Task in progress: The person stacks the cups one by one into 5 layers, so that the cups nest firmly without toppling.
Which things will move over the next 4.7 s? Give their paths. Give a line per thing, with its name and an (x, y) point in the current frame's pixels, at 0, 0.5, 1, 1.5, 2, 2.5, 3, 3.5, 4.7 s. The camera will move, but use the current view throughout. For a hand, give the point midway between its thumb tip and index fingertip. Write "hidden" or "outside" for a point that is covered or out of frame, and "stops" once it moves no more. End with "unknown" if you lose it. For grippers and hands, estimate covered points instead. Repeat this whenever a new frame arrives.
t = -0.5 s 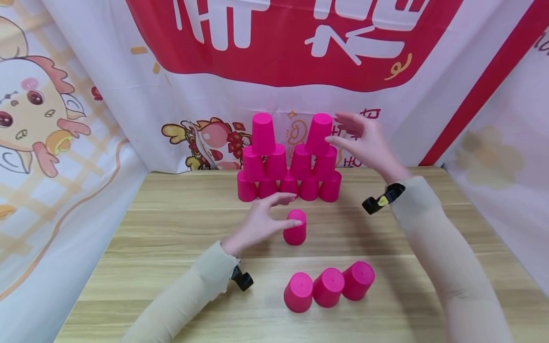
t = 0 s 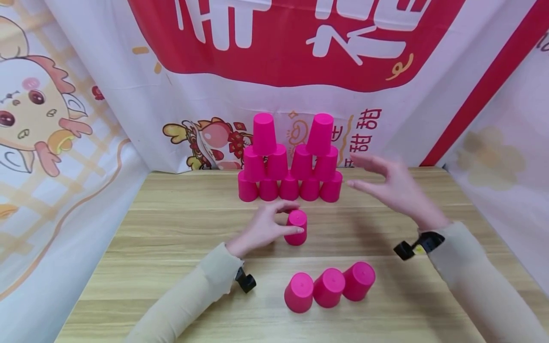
pink plastic cup: (296, 228) (297, 227) (296, 214) (293, 154) (289, 101) (291, 126) (291, 132) stops
pink plastic cup: (359, 281) (359, 281) (359, 281) (359, 280) (359, 280) (358, 280) (358, 280) (358, 280) (358, 188)
left hand: (297, 216) (298, 217) (295, 204) (286, 142) (280, 89) (286, 113) (288, 120) (289, 113) (300, 233)
right hand: (343, 169) (351, 218) (351, 267) (351, 274) (351, 273) (351, 273) (351, 274) (351, 273) (361, 178)

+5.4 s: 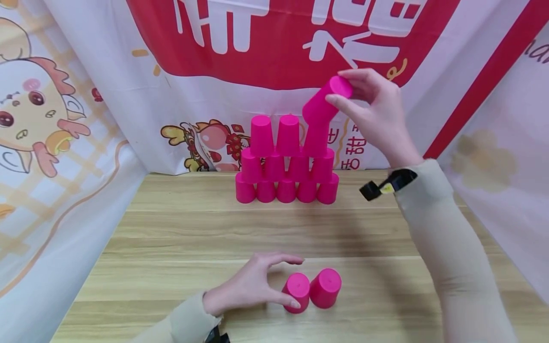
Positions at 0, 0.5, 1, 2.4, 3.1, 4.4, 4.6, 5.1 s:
pink plastic cup: (327, 102) (310, 97) (304, 100) stops
pink plastic cup: (296, 293) (296, 295) (295, 294) (270, 209) (255, 123) (270, 96) stops
pink plastic cup: (325, 288) (325, 288) (325, 288) (325, 288) (325, 288) (324, 287) (323, 287) (325, 240)
left hand: (299, 278) (298, 290) (297, 291) (269, 206) (250, 116) (263, 89) (263, 92) (266, 94)
right hand: (331, 86) (305, 79) (297, 81) (332, 161) (329, 273) (323, 278) (321, 279) (322, 233)

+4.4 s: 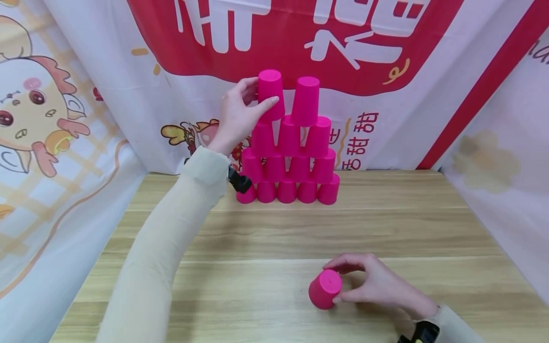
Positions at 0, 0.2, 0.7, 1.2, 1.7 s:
pink plastic cup: (325, 289) (325, 289) (327, 241) (329, 108) (295, 50)
left hand: (265, 89) (265, 91) (267, 94) (268, 100) (267, 104)
right hand: (325, 280) (322, 281) (324, 234) (332, 91) (294, 29)

